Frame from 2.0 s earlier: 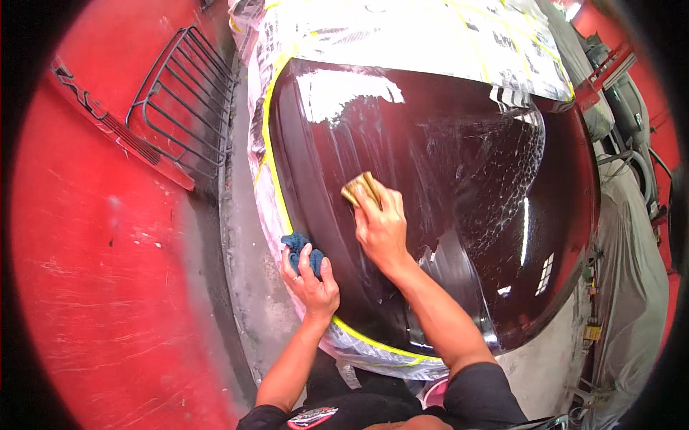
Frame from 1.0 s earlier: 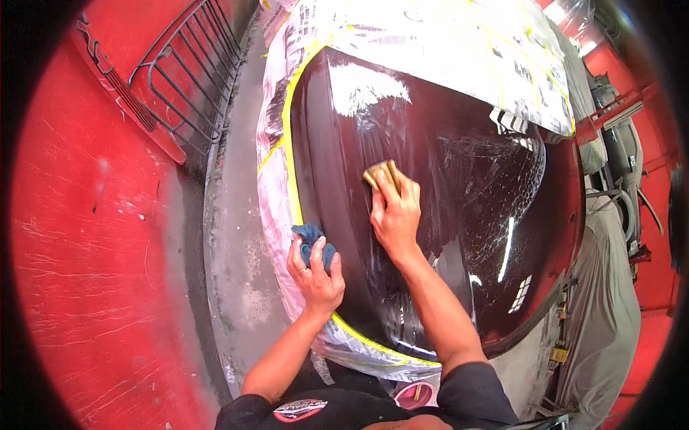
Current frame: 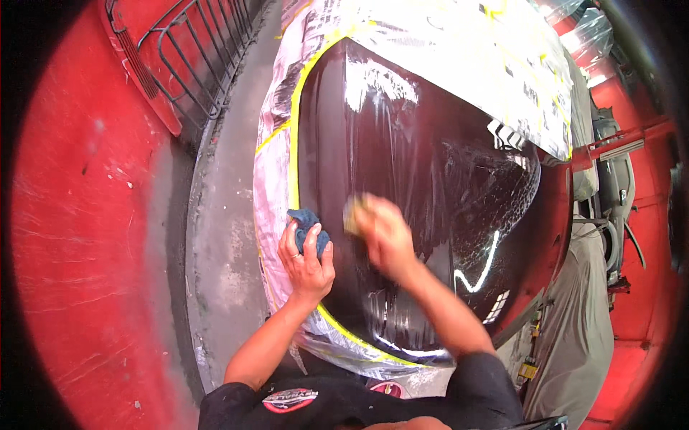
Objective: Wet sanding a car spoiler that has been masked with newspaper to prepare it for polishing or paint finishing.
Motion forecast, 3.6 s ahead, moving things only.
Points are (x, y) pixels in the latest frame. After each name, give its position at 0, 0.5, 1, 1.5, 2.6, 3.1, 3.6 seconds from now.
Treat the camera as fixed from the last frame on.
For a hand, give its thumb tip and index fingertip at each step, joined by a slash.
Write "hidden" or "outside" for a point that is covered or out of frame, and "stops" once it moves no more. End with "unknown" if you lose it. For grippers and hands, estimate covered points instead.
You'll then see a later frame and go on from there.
yellow sanding block wrapped in sandpaper: (356, 215) (355, 195) (394, 193) (408, 197) (409, 147) (435, 153) (430, 174)
left hand: (327, 242)/(316, 223) (322, 240)/(312, 221) (355, 253)/(315, 217) (357, 249)/(314, 213) (349, 246)/(315, 215) (354, 247)/(318, 217) (333, 233)/(317, 212)
right hand: (367, 220)/(359, 204) (364, 205)/(355, 189) (399, 208)/(397, 192) (409, 211)/(410, 193) (410, 174)/(413, 153) (431, 177)/(436, 156) (428, 190)/(432, 170)

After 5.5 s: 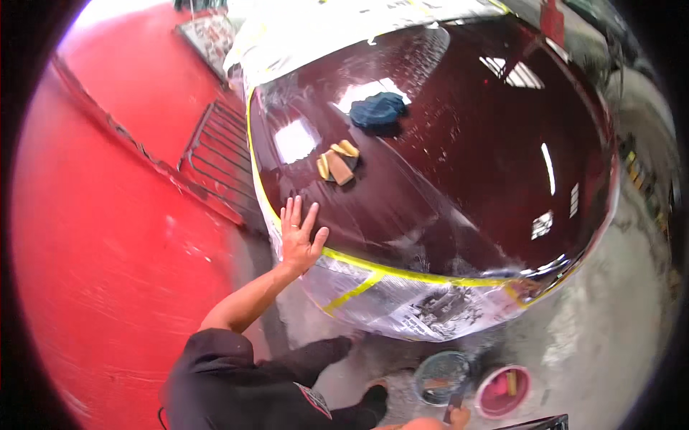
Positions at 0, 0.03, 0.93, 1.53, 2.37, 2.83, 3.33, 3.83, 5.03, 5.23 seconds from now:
yellow sanding block wrapped in sandpaper: (338, 164) (338, 164) (338, 164) (338, 164) (336, 169) (286, 172) (262, 114) (264, 102) (262, 104) (265, 89)
blue cloth: (378, 110) (378, 110) (378, 110) (408, 116) (368, 110) stops
small dark rubber squeegee: (453, 407) (461, 411) (383, 108) (476, 98) stops
left hand: (325, 227)/(315, 202) (327, 228)/(317, 203) (276, 215)/(275, 197) (301, 220)/(287, 197) (282, 216)/(277, 204) (255, 145)/(253, 140) (293, 315)/(288, 301) (296, 306)/(293, 295) stops
right hand: (451, 406)/(456, 405) (459, 408)/(465, 407) (376, 120)/(401, 103) (396, 131)/(416, 105) (344, 185)/(345, 164) (301, 188)/(289, 169) (273, 119)/(265, 112) (275, 113)/(267, 107) (268, 105)/(267, 97) (270, 92)/(270, 86)

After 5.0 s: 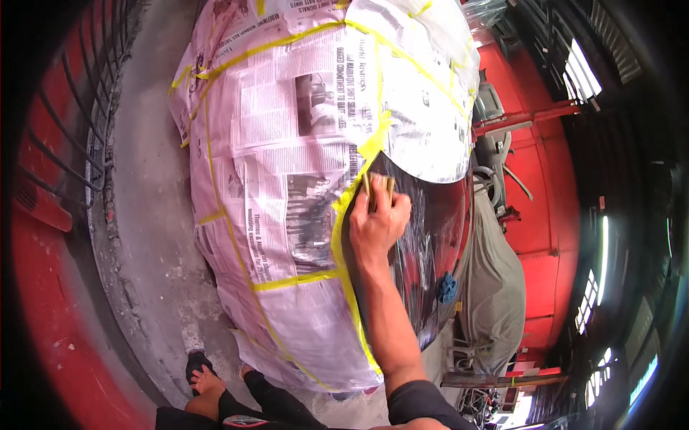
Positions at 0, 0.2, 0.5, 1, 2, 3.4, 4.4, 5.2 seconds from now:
yellow sanding block wrapped in sandpaper: (378, 189) (395, 159) (389, 315) (378, 296) (372, 282) (377, 256) (378, 205) (368, 202)
left hand: (221, 381)/(200, 364) (224, 382)/(205, 367) (223, 381)/(205, 369) (229, 388)/(211, 377) stops
right hand: (367, 183)/(378, 169) (389, 167)/(395, 154) (392, 313)/(391, 304) (382, 300)/(378, 291) (382, 287)/(380, 274) (385, 271)/(390, 257) (380, 212)/(386, 196) (370, 222)/(373, 204)

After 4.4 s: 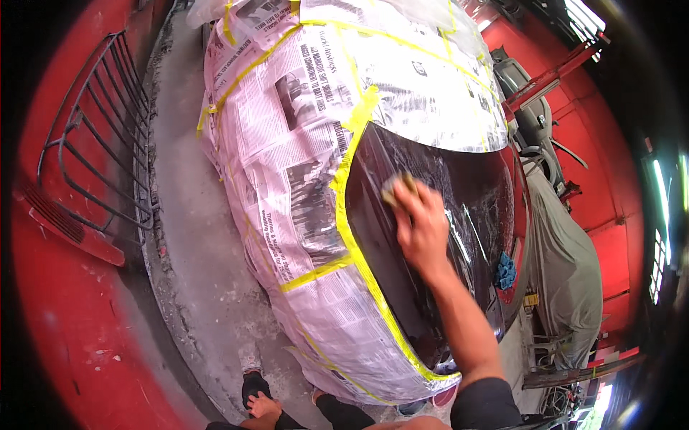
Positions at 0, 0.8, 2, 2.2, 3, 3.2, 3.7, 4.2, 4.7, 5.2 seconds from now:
yellow sanding block wrapped in sandpaper: (399, 189) (385, 188) (381, 228) (379, 240) (374, 205) (380, 185) (369, 209) (388, 251) (385, 231) (384, 237)
right hand: (395, 192)/(394, 172) (386, 204)/(380, 181) (375, 240)/(366, 218) (371, 239)/(363, 215) (368, 200)/(367, 179) (370, 197)/(365, 172) (364, 208)/(360, 183) (386, 263)/(374, 242) (384, 256)/(378, 234) (381, 260)/(373, 241)

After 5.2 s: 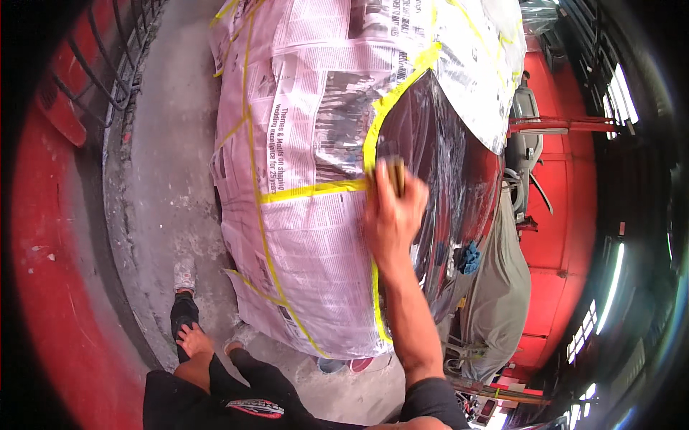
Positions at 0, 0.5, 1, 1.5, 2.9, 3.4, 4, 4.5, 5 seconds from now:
yellow sanding block wrapped in sandpaper: (388, 175) (380, 242) (386, 264) (394, 276) (400, 157) (399, 128) (383, 293) (370, 354) (355, 313)
left hand: (205, 336)/(190, 323) (202, 338)/(188, 325) (204, 335)/(191, 325) (204, 333)/(191, 322) (201, 328)/(190, 318) (198, 322)/(188, 314) (207, 315)/(192, 300) (364, 361)/(362, 330) (367, 315)/(355, 296)
right hand: (374, 197)/(379, 174) (373, 240)/(373, 218) (380, 265)/(379, 245) (392, 271)/(392, 259) (388, 161)/(395, 143) (383, 129)/(392, 112) (377, 302)/(377, 285) (373, 337)/(355, 336) (429, 291)/(428, 287)

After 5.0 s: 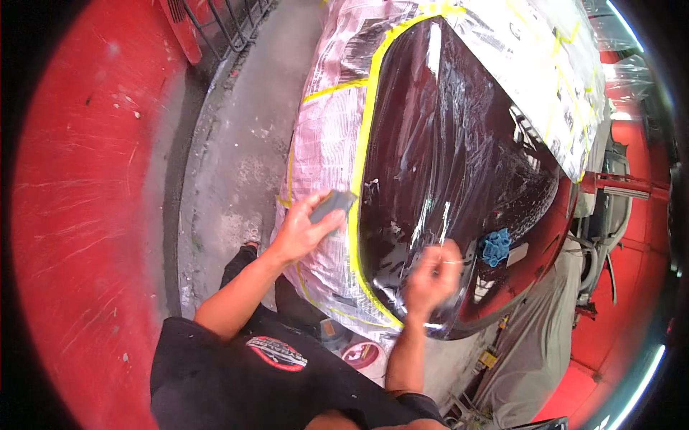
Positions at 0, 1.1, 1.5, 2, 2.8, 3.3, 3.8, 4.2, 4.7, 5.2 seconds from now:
yellow sanding block wrapped in sandpaper: (334, 206) (379, 203) (382, 153) (388, 206) (404, 132) (401, 149) (394, 172) (398, 171) (376, 166) (222, 225)
small dark rubber squeegee: (518, 254) (518, 254) (518, 254) (518, 254) (518, 254) (518, 254) (518, 254) (518, 254) (518, 254) (530, 241)
left hand: (343, 211)/(344, 194) (389, 207)/(391, 189) (383, 163)/(381, 140) (385, 205)/(393, 181) (390, 140)/(407, 122) (386, 150)/(411, 129) (380, 162)/(405, 140) (385, 160)/(409, 138) (363, 174)/(387, 151) (231, 229)/(226, 209)
right hand: (435, 248)/(437, 246) (512, 246)/(514, 240) (511, 243)/(512, 237) (511, 245)/(513, 240) (509, 243)/(513, 240) (509, 248)/(512, 243) (510, 247)/(510, 243) (506, 248)/(510, 243) (509, 239)/(515, 239) (524, 232)/(535, 240)

